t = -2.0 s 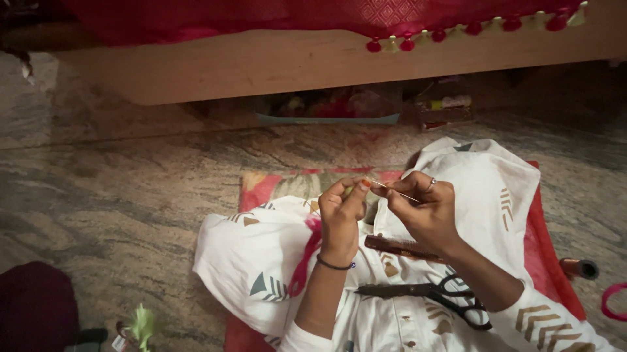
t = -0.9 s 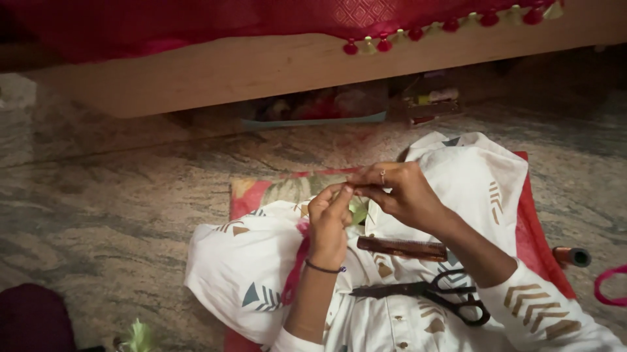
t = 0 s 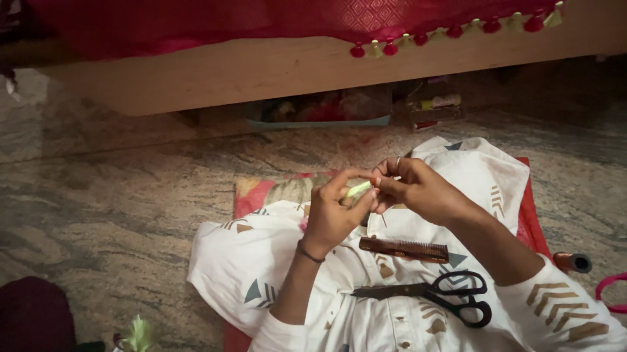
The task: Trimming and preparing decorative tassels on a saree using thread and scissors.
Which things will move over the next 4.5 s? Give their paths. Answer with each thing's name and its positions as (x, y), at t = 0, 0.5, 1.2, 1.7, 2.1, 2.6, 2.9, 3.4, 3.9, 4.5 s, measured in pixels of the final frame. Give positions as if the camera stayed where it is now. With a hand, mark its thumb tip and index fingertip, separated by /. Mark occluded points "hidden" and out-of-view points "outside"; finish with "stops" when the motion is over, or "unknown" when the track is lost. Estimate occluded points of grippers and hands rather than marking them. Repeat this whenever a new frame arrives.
light green thread bundle: (359, 190) (374, 181) (367, 189) (366, 198) (396, 182) (395, 182) (393, 178) (382, 184) (381, 186) (387, 182)
thin metal needle: (382, 215) hidden hidden hidden (402, 191) (409, 194) (404, 187) (391, 188) (396, 191) (412, 175)
left hand: (373, 192)/(371, 177) (366, 179)/(370, 178) (353, 171)/(374, 182) (376, 196)/(370, 197) (390, 185)/(390, 180) (400, 190)/(401, 189) (391, 187)/(396, 188) (382, 180)/(388, 188) (386, 183)/(388, 187) (367, 200)/(370, 204)
right hand: (377, 178)/(373, 186) (381, 180)/(379, 178) (381, 180)/(382, 186) (382, 189)/(375, 196) (407, 197)/(401, 202) (412, 203)/(410, 199) (408, 195)/(407, 188) (400, 196)/(397, 191) (398, 195)/(395, 191) (418, 180)/(416, 177)

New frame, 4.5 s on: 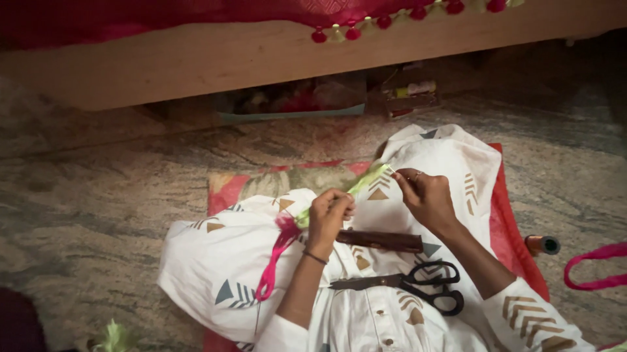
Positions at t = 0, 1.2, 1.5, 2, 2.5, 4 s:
light green thread bundle: (367, 179) (415, 132) (407, 158) (413, 153) (406, 147) (406, 148)
thin metal needle: (393, 171) hidden hidden (422, 122) (433, 130) (424, 125)
left hand: (347, 197)/(351, 201) (373, 134)/(372, 116) (405, 134)/(413, 125) (408, 138)/(406, 127) (378, 129)/(380, 129) (383, 127)/(379, 132)
right hand: (398, 176)/(397, 173) (435, 117)/(442, 117) (424, 125)/(424, 123) (429, 104)/(435, 109) (443, 104)/(447, 117) (430, 96)/(435, 105)

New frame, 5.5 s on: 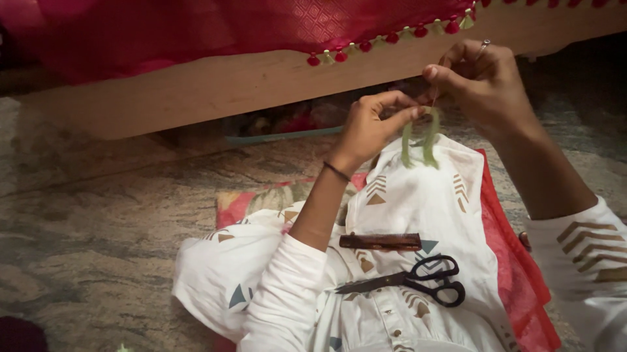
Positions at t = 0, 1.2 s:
light green thread bundle: (422, 132) (446, 177)
brown comb: (380, 242) (481, 235)
left hand: (419, 112)/(420, 109) (424, 212)/(427, 213)
right hand: (433, 70)/(437, 75) (456, 255)/(448, 242)

